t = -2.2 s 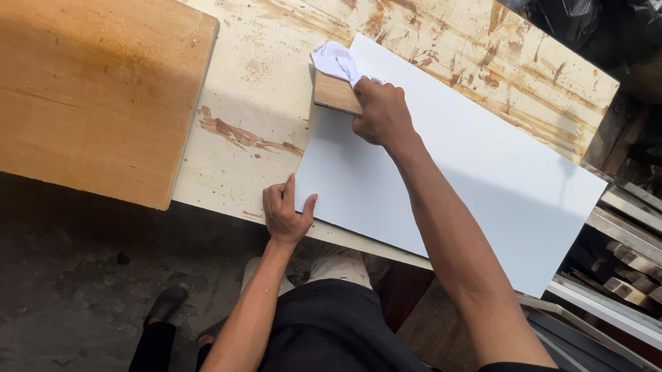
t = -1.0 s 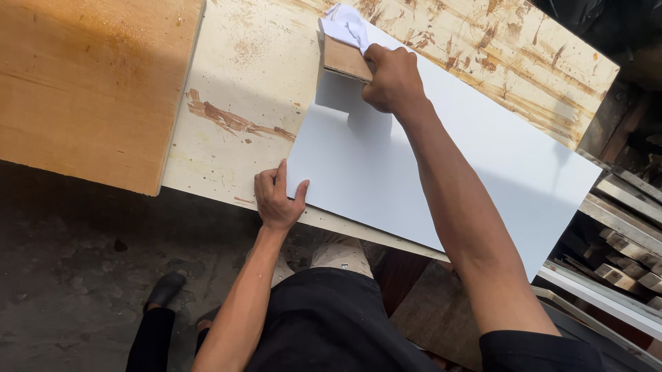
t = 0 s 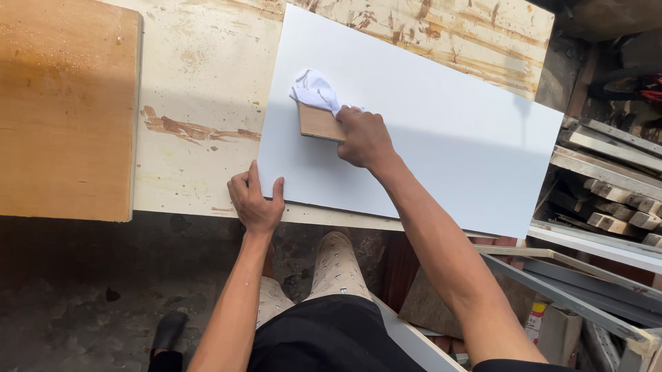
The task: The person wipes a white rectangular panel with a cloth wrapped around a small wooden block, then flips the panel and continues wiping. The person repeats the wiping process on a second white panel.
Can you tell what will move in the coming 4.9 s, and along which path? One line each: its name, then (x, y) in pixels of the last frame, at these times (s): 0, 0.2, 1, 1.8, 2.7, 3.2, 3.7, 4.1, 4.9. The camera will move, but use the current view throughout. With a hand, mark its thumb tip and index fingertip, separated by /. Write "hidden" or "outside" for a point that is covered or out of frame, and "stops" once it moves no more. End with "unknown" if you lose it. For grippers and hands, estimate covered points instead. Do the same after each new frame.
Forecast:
wooden block with white cloth: (320, 109) (317, 47) (400, 201) (290, 187) (276, 195) (274, 191) (294, 197) (272, 195) (271, 201)
left hand: (281, 174)/(255, 160) (284, 171)/(257, 156) (250, 174)/(244, 174) (245, 192)/(242, 183) (237, 194)/(236, 181) (241, 190)/(234, 179) (243, 195)/(235, 182) (239, 189)/(233, 178) (231, 193)/(232, 177)
right hand: (349, 140)/(339, 124) (351, 83)/(341, 63) (433, 203)/(406, 193) (306, 174)/(294, 175) (290, 183)/(281, 183) (290, 176)/(278, 178) (321, 180)/(298, 183) (287, 180)/(274, 181) (304, 199)/(284, 191)

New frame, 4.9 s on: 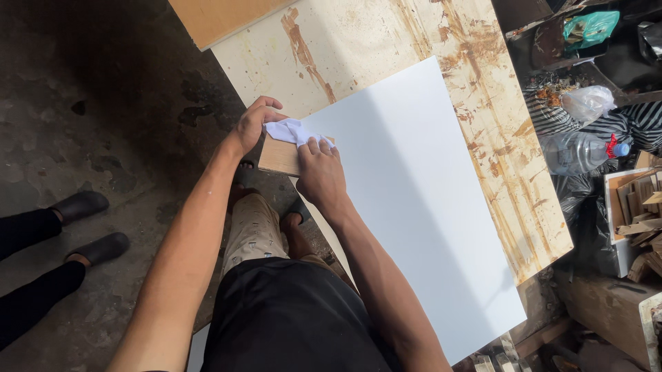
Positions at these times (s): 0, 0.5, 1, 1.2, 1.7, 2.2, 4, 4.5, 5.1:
wooden block with white cloth: (287, 148) (285, 116) (309, 130) (307, 146) (300, 147) (316, 153) (317, 159) (314, 159) (377, 217)
left hand: (272, 112)/(281, 107) (260, 104)/(273, 101) (274, 132)/(283, 117) (276, 143)/(273, 139) (293, 154)/(301, 145) (264, 132)/(258, 127) unknown
right hand: (308, 171)/(302, 152) (293, 151)/(303, 124) (292, 160)/(317, 152) (287, 167)/(312, 165) (284, 167)/(310, 167) (292, 161)/(312, 171) (283, 166)/(305, 173) (281, 155)/(306, 176) (349, 225)/(364, 230)

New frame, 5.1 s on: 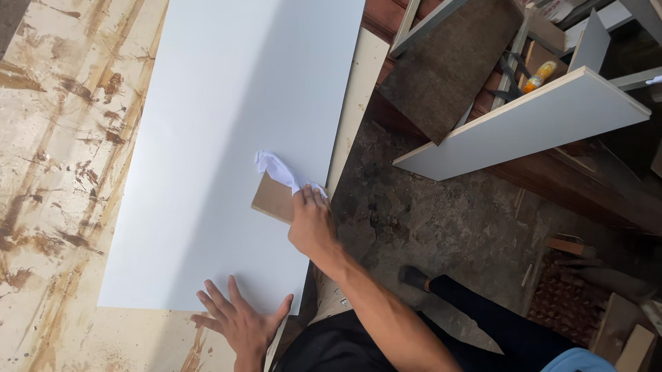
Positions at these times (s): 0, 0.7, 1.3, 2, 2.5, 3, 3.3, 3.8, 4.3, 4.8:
wooden block with white cloth: (279, 188) (301, 84) (321, 25) (310, 96) (316, 154) (328, 124) (345, 87) (377, 103) (372, 73) (293, 19)
white rectangular panel: (236, 145) (236, 145) (236, 145) (222, 135) (233, 163) (265, 135) stops
left hand: (293, 294)/(230, 266) (309, 250)/(260, 229) (320, 192)/(278, 185) (317, 229)/(294, 201) (275, 258)/(269, 246) (329, 194)/(299, 173) (334, 189)/(303, 170) (328, 166)/(301, 154) (222, 60)/(197, 70) (231, 60)/(206, 73)
right hand: (306, 212)/(299, 192) (320, 125)/(319, 101) (341, 54)/(338, 34) (331, 122)/(329, 95) (337, 169)/(332, 147) (350, 150)/(345, 129) (365, 109)/(362, 89) (409, 96)/(388, 80) (392, 60)/(376, 62) (328, 5)/(304, 5)

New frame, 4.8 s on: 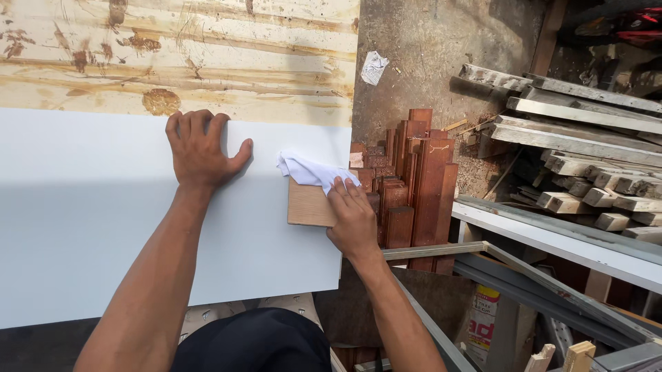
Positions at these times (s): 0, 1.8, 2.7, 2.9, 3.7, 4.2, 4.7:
wooden block with white cloth: (313, 192) (279, 159) (46, 158) outside outside outside (142, 215)
right hand: (341, 220)/(329, 198) (303, 155)/(277, 150) (58, 149)/(33, 141) outside outside outside (172, 250)/(161, 227)

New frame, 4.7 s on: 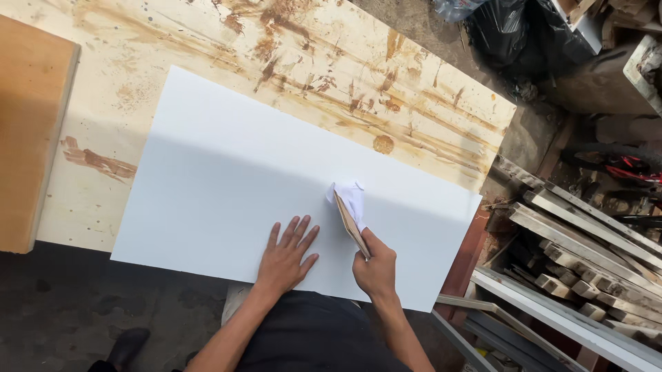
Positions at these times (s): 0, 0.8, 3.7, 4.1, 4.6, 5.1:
wooden block with white cloth: (350, 215) (417, 273) hidden hidden hidden hidden
left hand: (321, 258)/(317, 226) (339, 156)/(345, 133) unknown
right hand: (369, 247)/(363, 228) (392, 283)/(396, 266) outside outside outside unknown

